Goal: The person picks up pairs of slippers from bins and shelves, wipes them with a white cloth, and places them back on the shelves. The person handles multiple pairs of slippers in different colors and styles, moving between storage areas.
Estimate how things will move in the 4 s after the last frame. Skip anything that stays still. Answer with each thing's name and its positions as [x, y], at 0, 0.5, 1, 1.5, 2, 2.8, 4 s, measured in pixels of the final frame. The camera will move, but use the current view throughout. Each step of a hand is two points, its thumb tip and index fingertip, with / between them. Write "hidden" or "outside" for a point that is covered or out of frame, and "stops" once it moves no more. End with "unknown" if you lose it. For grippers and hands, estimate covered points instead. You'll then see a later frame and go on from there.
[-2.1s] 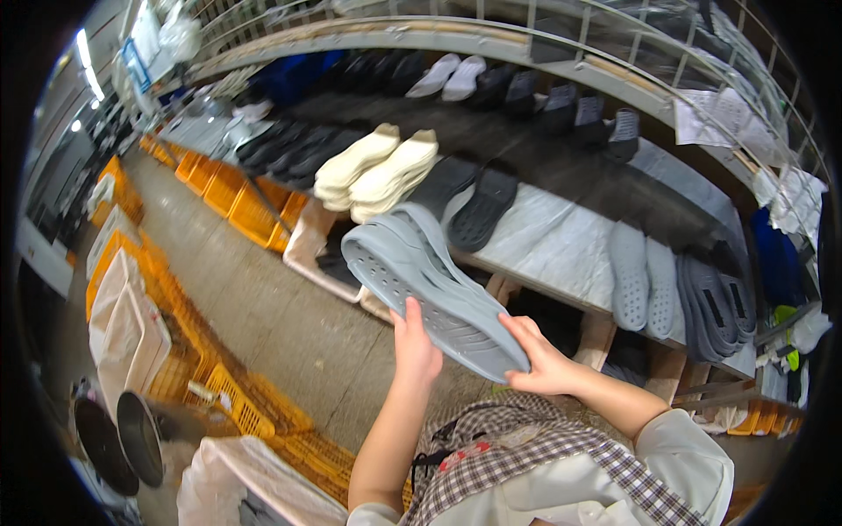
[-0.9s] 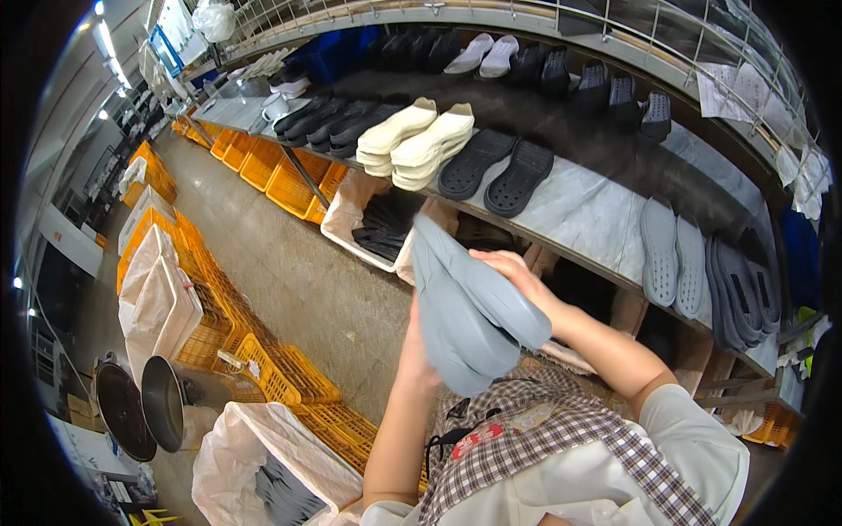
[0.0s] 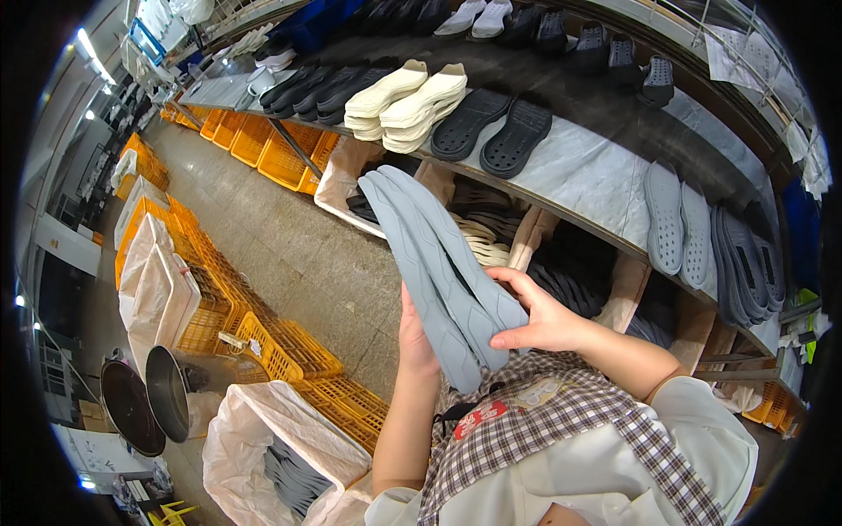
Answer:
stack of light gray soles: [441, 274] [439, 278] [458, 273] [563, 241] [708, 232] stops
stack of light gray soles: [657, 79] [657, 79] [657, 79] [657, 79] [657, 79] hidden [427, 243]
left hand: [426, 295]/[433, 267] [432, 298]/[453, 278] [450, 290]/[471, 276] [544, 282]/[517, 236] [535, 276]/[534, 264] [515, 270]/[509, 267] [406, 251]/[432, 232]
right hand: [492, 345]/[482, 274] [491, 349]/[481, 273] [504, 346]/[499, 270] [574, 277]/[588, 231] [718, 228]/[710, 231] [656, 116]/[663, 115] [506, 361]/[495, 261]

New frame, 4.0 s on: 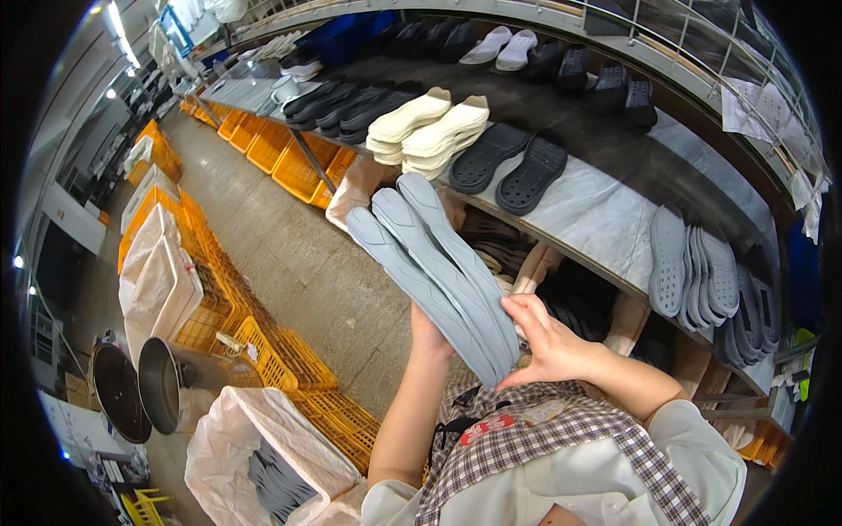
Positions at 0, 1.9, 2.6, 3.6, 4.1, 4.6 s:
stack of light gray soles: [441, 274] [466, 300] [547, 283] [676, 256] stops
stack of dark blue-gray soles: [639, 103] [639, 103] [639, 103] [639, 103] [651, 116] [663, 129]
left hand: [419, 278]/[445, 262] [456, 310]/[477, 299] [523, 299]/[492, 265] [511, 307]/[509, 304] [486, 327]/[485, 324] [486, 309]/[485, 307]
right hand: [505, 391]/[505, 297] [514, 341]/[499, 293] [538, 331]/[562, 269] [680, 204]/[689, 186] [645, 128]/[643, 135] [688, 144]/[682, 148]

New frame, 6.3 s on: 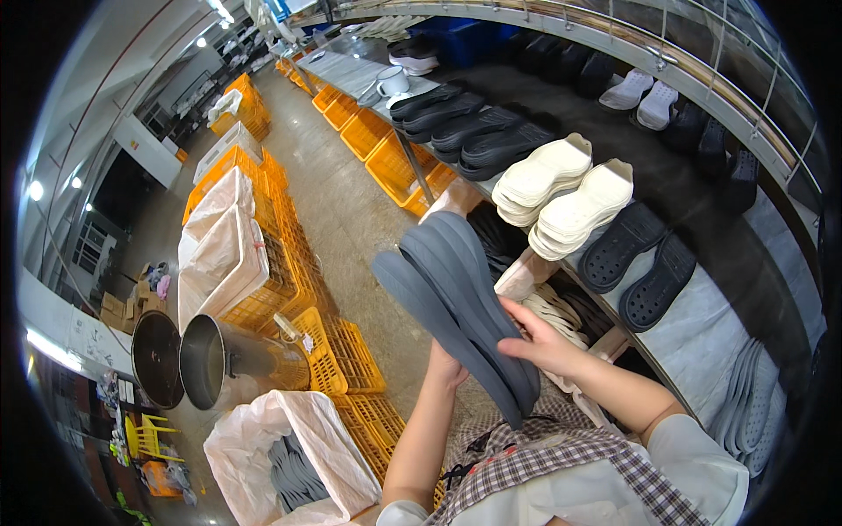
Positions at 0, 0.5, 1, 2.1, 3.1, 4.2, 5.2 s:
stack of dark blue-gray soles: [460, 309] [434, 318] [392, 334] [599, 333] [718, 360] stops
stack of dark blue-gray soles: [739, 181] [739, 181] [739, 181] [739, 181] hidden [563, 241] [390, 299]
left hand: [459, 316]/[477, 302] [419, 316]/[439, 301] [395, 324]/[424, 318] [560, 366]/[560, 299] [541, 347]/[537, 329] [512, 301]/[506, 261] [389, 299]/[422, 286]
right hand: [498, 354]/[499, 301] [484, 323]/[469, 299] [441, 365]/[443, 319] [580, 377]/[633, 336] [746, 216]/[746, 225] [622, 366]/[646, 312] [424, 362]/[450, 294]

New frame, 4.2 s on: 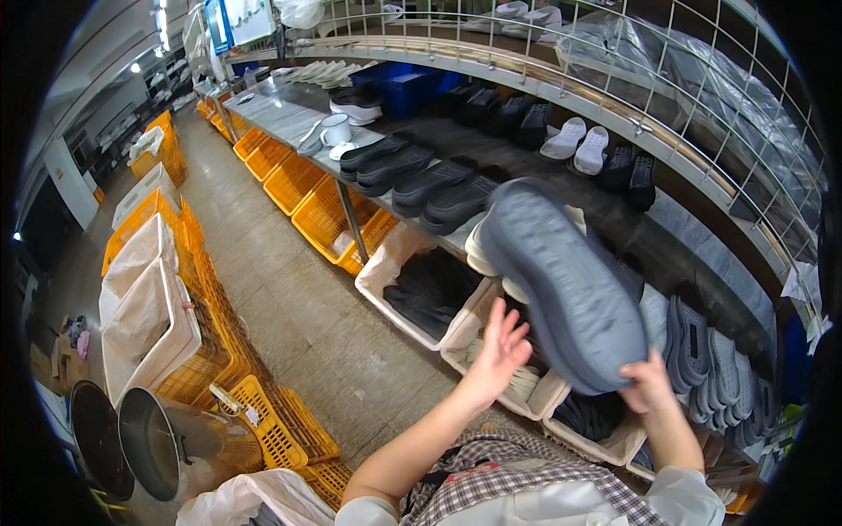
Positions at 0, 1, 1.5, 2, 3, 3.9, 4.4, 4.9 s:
stack of dark blue-gray soles: [563, 283] [402, 358] [413, 353] [425, 370] [456, 386] [670, 312] [665, 303] [665, 297]
left hand: [521, 343]/[498, 309] [397, 363]/[428, 345] [411, 371]/[417, 347] [398, 375]/[418, 363] [443, 383]/[452, 370] [521, 382]/[518, 367] [521, 374]/[521, 367] [543, 372]/[543, 367]
right hand: [623, 371]/[626, 327] [462, 419]/[465, 348] [452, 427]/[450, 360] [479, 380]/[458, 359] [494, 419]/[484, 379] [666, 306]/[655, 311] [667, 314]/[657, 317] [667, 320]/[668, 315]

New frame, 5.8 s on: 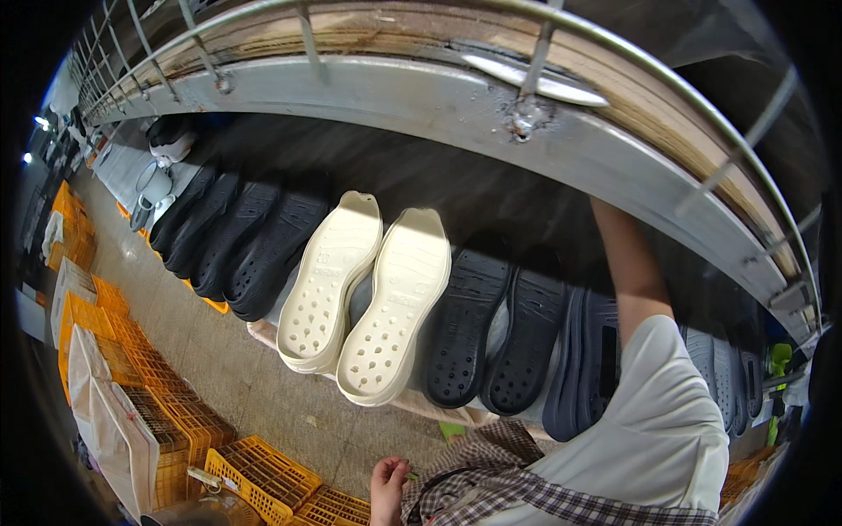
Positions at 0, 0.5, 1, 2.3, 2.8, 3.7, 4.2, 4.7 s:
stack of black soles: [582, 268] [571, 392] [263, 512] outside outside [538, 466] [530, 386] [512, 370]
left hand: [401, 464]/[400, 460] [404, 480]/[391, 443] [268, 484]/[288, 458] [272, 522]/[279, 502] outside/[306, 512] [339, 514]/[321, 484] [294, 512]/[290, 501] [293, 453]/[292, 446]
right hand: [602, 140]/[591, 142] [655, 392]/[623, 348] outside outside/[305, 519] outside/[312, 524] [586, 348]/[545, 332] [578, 291]/[561, 292] [534, 152]/[549, 160]

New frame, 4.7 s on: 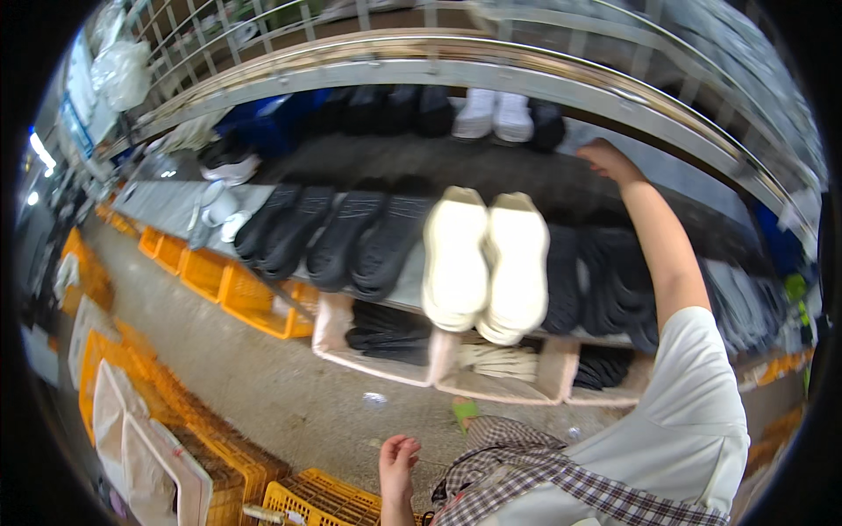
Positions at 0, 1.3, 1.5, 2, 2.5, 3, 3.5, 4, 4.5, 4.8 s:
stack of black soles: [547, 126] [403, 213] [262, 357] [241, 393] [250, 390] [254, 384] [268, 405] [279, 406] [346, 369] [549, 270]
left hand: [407, 443]/[403, 437] [343, 375]/[330, 346] [271, 362]/[270, 341] [253, 386]/[270, 368] [259, 390]/[284, 369] [266, 396]/[274, 372] [267, 406]/[282, 391] [281, 408]/[302, 396] [327, 394]/[306, 355] [371, 398]/[357, 352]
right hand: [576, 151]/[584, 157] [517, 246]/[505, 233] [357, 411]/[345, 346] [326, 486]/[281, 393] [289, 414]/[290, 367] [306, 420]/[286, 374] [316, 422]/[301, 390] [329, 434]/[309, 393] [354, 418]/[377, 339] [567, 284]/[550, 265]

